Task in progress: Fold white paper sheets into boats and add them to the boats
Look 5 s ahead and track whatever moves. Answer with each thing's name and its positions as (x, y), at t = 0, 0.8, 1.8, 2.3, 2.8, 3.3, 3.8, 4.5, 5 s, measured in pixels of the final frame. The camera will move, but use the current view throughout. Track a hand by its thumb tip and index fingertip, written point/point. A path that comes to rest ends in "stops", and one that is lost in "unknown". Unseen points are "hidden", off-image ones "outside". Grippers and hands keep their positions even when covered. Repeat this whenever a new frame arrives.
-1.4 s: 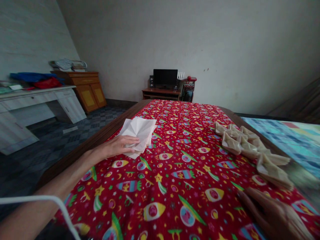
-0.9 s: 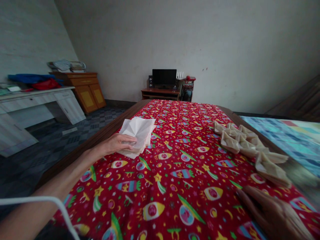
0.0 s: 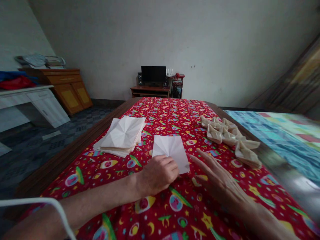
white creased paper sheet: (170, 153) (180, 156) (178, 153) (178, 150) (178, 151) (180, 150) (180, 154) (178, 154) (179, 150)
left hand: (177, 174)/(172, 176) (165, 164)/(169, 167) (166, 151)/(161, 156) (183, 173)/(190, 161) (183, 173)/(190, 163) (183, 174)/(188, 165) (170, 174)/(175, 161) (167, 159)/(169, 146) (165, 150)/(168, 146)
right hand: (200, 173)/(191, 159) (200, 167)/(194, 170) (192, 152)/(196, 159) (192, 152)/(196, 159) (192, 152)/(195, 156) (180, 181)/(179, 158) (195, 180)/(190, 163) (190, 162)/(189, 149) (177, 166)/(174, 167)

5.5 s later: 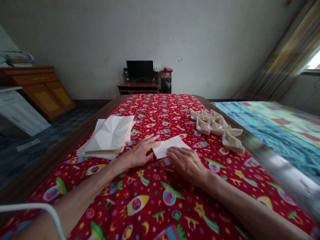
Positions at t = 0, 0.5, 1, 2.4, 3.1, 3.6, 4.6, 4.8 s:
white creased paper sheet: (169, 146) (172, 157) (173, 158) (172, 152) stops
left hand: (153, 152)/(162, 143) (161, 165)/(169, 163) (161, 163)/(167, 164) (162, 149)/(160, 151) (174, 169)/(181, 160) (173, 169)/(182, 160) (160, 168)/(167, 160) (170, 164)/(174, 156)
right hand: (170, 158)/(167, 158) (185, 164)/(179, 162) (187, 169)/(184, 170) (184, 154)/(188, 162) (185, 155)/(188, 162) (185, 155)/(188, 162) (186, 174)/(180, 163) (178, 164)/(177, 157)

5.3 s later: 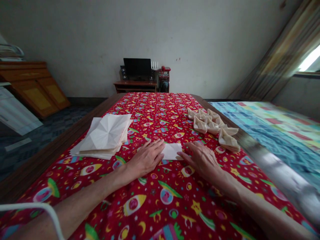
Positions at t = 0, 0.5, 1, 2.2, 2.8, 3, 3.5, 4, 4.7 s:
white creased paper sheet: (170, 151) (172, 148) (170, 142) (170, 145) stops
left hand: (163, 155)/(166, 145) (163, 150)/(165, 131) (162, 155)/(169, 150) (163, 153)/(160, 157) (162, 154)/(159, 157) (162, 154)/(159, 157) (161, 154)/(161, 153) (164, 163)/(176, 156) (160, 171)/(169, 160)
right hand: (183, 155)/(183, 150) (181, 155)/(183, 159) (177, 151)/(176, 154) (182, 165)/(177, 163) stops

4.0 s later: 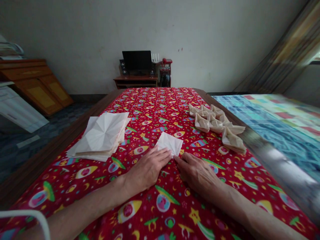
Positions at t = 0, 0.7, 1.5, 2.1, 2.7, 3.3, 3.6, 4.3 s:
left hand: (162, 165)/(175, 157) (157, 174)/(167, 162) (148, 172)/(157, 166) (149, 171)/(157, 167) (152, 167)/(161, 161) stops
right hand: (183, 167)/(176, 165) (180, 167)/(177, 165) (180, 165)/(175, 163) (180, 165)/(175, 161) (181, 166)/(175, 161) (182, 168)/(175, 161) (181, 167)/(175, 160) (184, 143)/(182, 137)

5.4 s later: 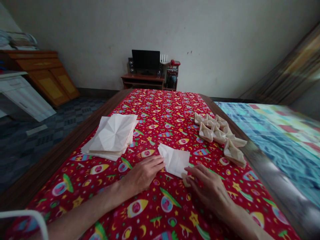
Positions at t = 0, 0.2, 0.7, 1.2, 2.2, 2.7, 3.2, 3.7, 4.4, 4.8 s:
white creased paper sheet: (174, 161) (173, 160) (171, 155) (169, 153) (167, 152) (167, 152) (168, 152) (168, 151) (168, 152) (171, 152)
left hand: (158, 169)/(167, 165) (156, 171)/(168, 167) (161, 157)/(167, 155) (157, 166)/(168, 160) (160, 172)/(170, 165) (159, 172)/(171, 165) (159, 173)/(169, 167) (161, 172)/(170, 166) (159, 175)/(168, 170) (160, 175)/(168, 171)
right hand: (189, 177)/(184, 170) (186, 179)/(180, 172) (174, 174)/(169, 171) (176, 163)/(176, 169) (173, 158)/(177, 163) (173, 157)/(177, 162) (173, 158)/(177, 162) (173, 157)/(177, 161) (174, 158)/(174, 157) (174, 179)/(164, 165)

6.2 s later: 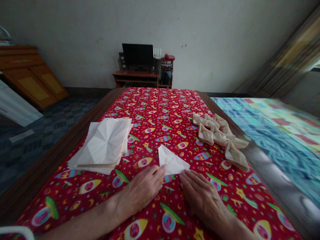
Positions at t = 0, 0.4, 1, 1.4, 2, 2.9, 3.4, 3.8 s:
white creased paper sheet: (171, 161) (173, 162) (172, 163) (169, 160) (168, 161) (168, 160) (167, 155) (169, 159)
left hand: (162, 184)/(167, 175) (170, 169)/(169, 162) (167, 168)/(170, 149) (162, 159)/(161, 149) (161, 157)/(160, 156) (151, 164)/(160, 161) (173, 180)/(177, 162) (165, 180)/(173, 166)
right hand: (188, 190)/(179, 179) (180, 171)/(183, 170) (182, 169)/(184, 161) (178, 154)/(177, 152) (177, 156)/(177, 155) (182, 162)/(177, 160) (185, 169)/(172, 159) (181, 176)/(175, 161)

